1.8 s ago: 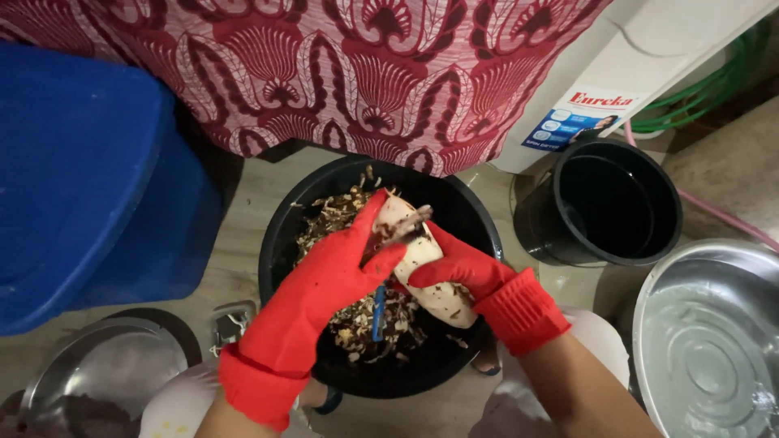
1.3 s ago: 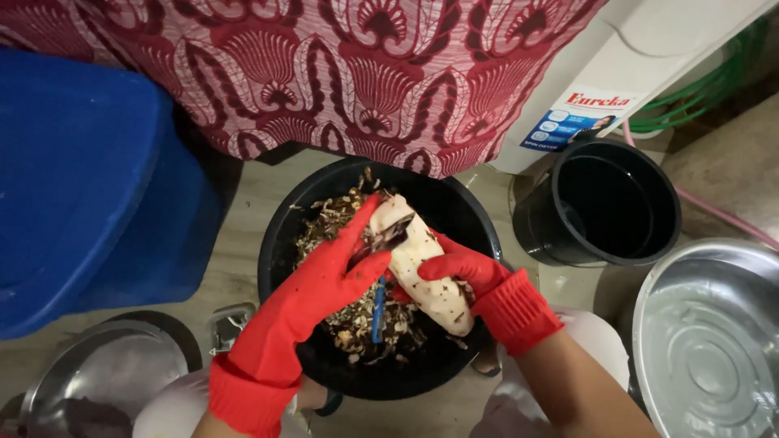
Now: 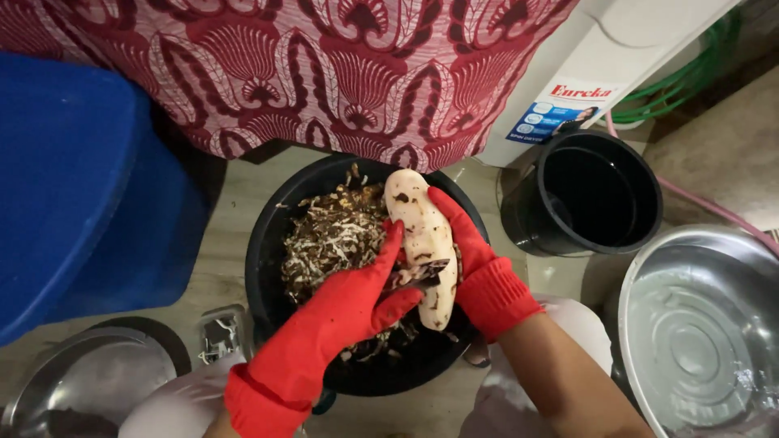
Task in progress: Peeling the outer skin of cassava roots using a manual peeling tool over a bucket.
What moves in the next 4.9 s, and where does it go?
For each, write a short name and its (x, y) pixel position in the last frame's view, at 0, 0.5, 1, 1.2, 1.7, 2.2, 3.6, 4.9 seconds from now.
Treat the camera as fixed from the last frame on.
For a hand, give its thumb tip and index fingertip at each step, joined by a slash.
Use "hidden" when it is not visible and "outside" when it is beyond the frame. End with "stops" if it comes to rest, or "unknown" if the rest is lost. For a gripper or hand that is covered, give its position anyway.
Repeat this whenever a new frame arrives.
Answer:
peeled white cassava root: (425, 247) (424, 251) (430, 256) (428, 261) (435, 250) (438, 247) (405, 308) (431, 242)
yellow-handled peeler: (408, 280) (379, 210) (389, 248) (388, 237) (386, 238) (397, 228) (338, 309) (395, 217)
left hand: (419, 298)/(402, 223) (382, 223)/(373, 183) (399, 265)/(381, 197) (400, 246)/(379, 185) (390, 256)/(389, 203) (405, 241)/(396, 191) (365, 244)/(359, 273) (399, 228)/(402, 237)
right hand: (430, 190)/(402, 200) (448, 224)/(386, 203) (441, 226)/(422, 196) (431, 210)/(401, 201) (441, 210)/(400, 201) (448, 189)/(404, 212) (372, 278)/(371, 250) (439, 186)/(421, 183)

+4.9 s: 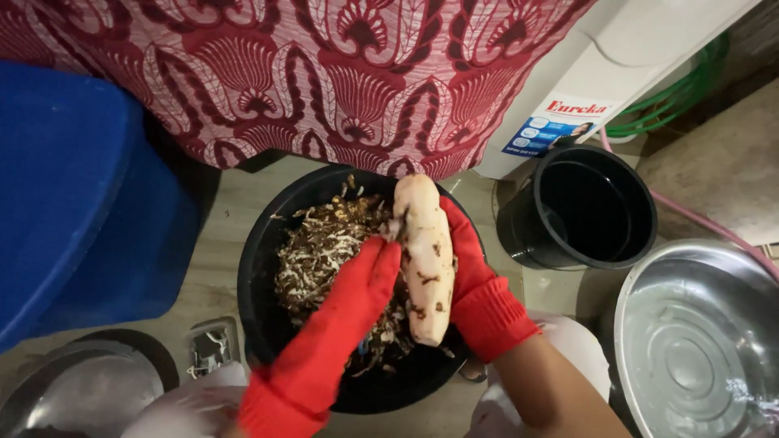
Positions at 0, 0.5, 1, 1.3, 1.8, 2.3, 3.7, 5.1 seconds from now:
peeled white cassava root: (426, 259) (444, 255) (453, 249) (451, 249) (458, 253) (458, 250) (415, 270) (427, 266)
yellow-handled peeler: (389, 235) (419, 264) (420, 277) (423, 252) (422, 277) (422, 273) (389, 254) (398, 266)
left hand: (394, 246)/(396, 255) (425, 280)/(413, 248) (419, 292)/(417, 266) (422, 268)/(422, 259) (420, 296)/(424, 266) (421, 290)/(420, 282) (401, 270)/(375, 211) (406, 276)/(379, 212)
right hand: (434, 203)/(416, 200) (459, 196)/(424, 195) (460, 188)/(411, 198) (469, 194)/(413, 196) (453, 185)/(413, 191) (469, 190)/(416, 190) (449, 232)/(416, 225) (442, 257)/(440, 220)

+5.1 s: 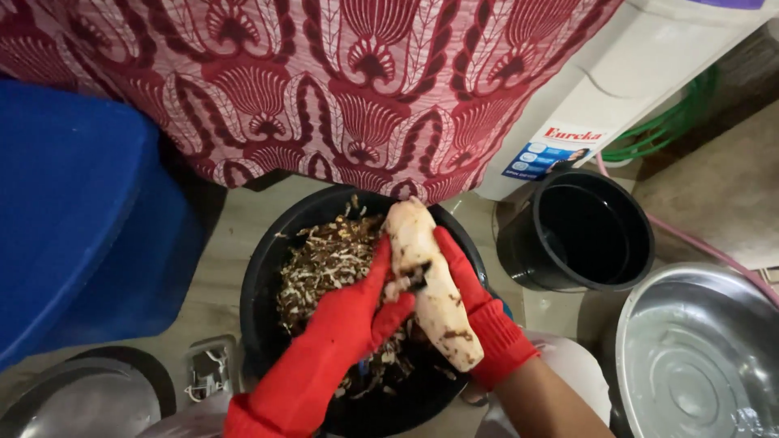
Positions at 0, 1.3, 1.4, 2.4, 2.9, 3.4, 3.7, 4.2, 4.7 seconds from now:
peeled white cassava root: (431, 285) (433, 300) (434, 302) (424, 321) (425, 311) (446, 274) (440, 287) (449, 266) (444, 261)
yellow-handled peeler: (403, 285) (396, 296) (396, 292) (382, 243) (385, 237) (426, 308) (421, 268) (436, 303) (437, 274)
left hand: (411, 294)/(385, 231) (398, 314)/(393, 247) (402, 305)/(393, 243) (390, 266)/(392, 213) (398, 261)/(387, 214) (435, 322)/(414, 252) (429, 275)/(408, 229) (444, 321)/(418, 249) (446, 292)/(407, 242)
right hand: (446, 276)/(443, 240) (433, 233)/(417, 283) (433, 231)/(414, 278) (439, 242)/(410, 260) (437, 214)/(389, 234) (463, 218)/(409, 236) (456, 219)/(405, 229) (470, 213)/(423, 222) (470, 213)/(414, 225)

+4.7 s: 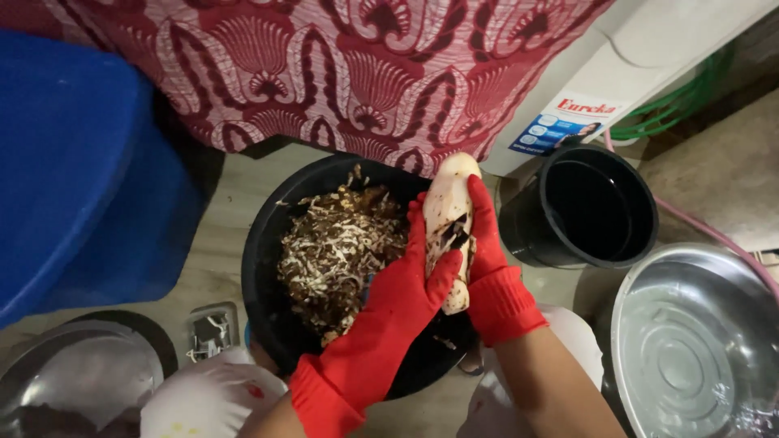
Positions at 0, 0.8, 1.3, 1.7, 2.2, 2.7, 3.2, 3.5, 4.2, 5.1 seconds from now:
peeled white cassava root: (450, 231) (449, 238) (446, 241) (428, 234) (433, 238) (428, 249) (446, 229) (445, 227) (451, 228) (458, 227)
yellow-handled peeler: (444, 243) (437, 252) (404, 207) (390, 303) (419, 277) (384, 219) (447, 288) (451, 260) (422, 296) (440, 280)
left hand: (454, 261)/(414, 210) (441, 268)/(412, 205) (416, 213)/(403, 184) (416, 245)/(394, 200) (424, 289)/(410, 214) (382, 227)/(387, 194) (455, 308)/(435, 235) (463, 276)/(434, 212) (425, 313)/(423, 250) (452, 291)/(454, 237)
right hand: (480, 182)/(420, 194) (464, 196)/(441, 183) (455, 206)/(468, 175) (461, 188)/(434, 173) (457, 181)/(406, 192) (441, 174)/(400, 194) (471, 174)/(425, 186) (467, 170)/(421, 184) (473, 171)/(435, 173) (479, 174)/(445, 171)

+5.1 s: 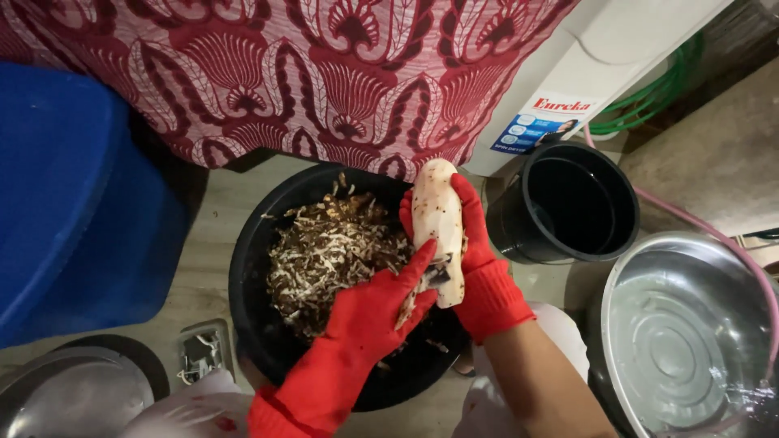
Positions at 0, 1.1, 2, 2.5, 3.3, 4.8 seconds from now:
peeled white cassava root: (438, 232) (426, 222) (434, 210) (432, 212) (432, 217) (414, 217)
yellow-handled peeler: (421, 286) (395, 272) (376, 300) (425, 308) (426, 284) (415, 278)
left hand: (433, 297)/(432, 243) (424, 286)/(385, 231) (407, 271)/(404, 247) (437, 324)/(427, 264) (434, 296)/(438, 286) (421, 289)/(396, 273)
right hand: (455, 179)/(423, 178) (461, 175)/(414, 168) (456, 186)/(406, 182) (444, 190)/(419, 173) (451, 185)/(399, 198) (444, 194)/(406, 189)

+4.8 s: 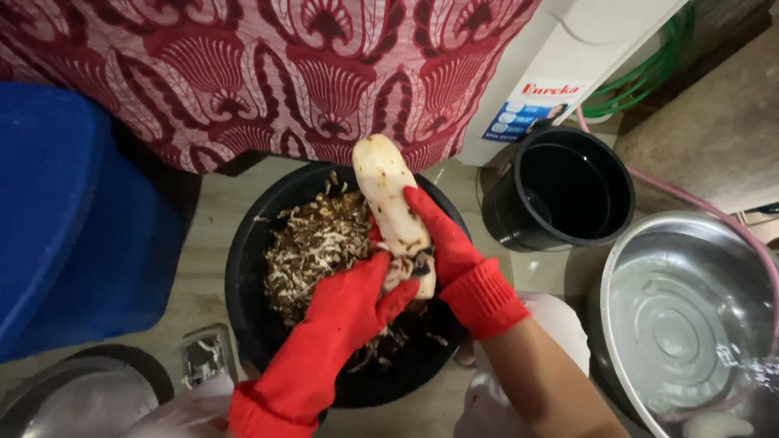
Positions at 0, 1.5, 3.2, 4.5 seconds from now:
peeled white cassava root: (397, 214) (413, 223) (422, 217) (424, 214)
yellow-handled peeler: (403, 275) (406, 274) (394, 262) (382, 250)
left hand: (409, 286)/(384, 271) (414, 286)/(397, 262) (392, 269)/(401, 263) (402, 254)/(346, 226)
right hand: (425, 189)/(388, 187) (418, 186)/(381, 205) (409, 212)/(393, 214) (429, 199)/(407, 188)

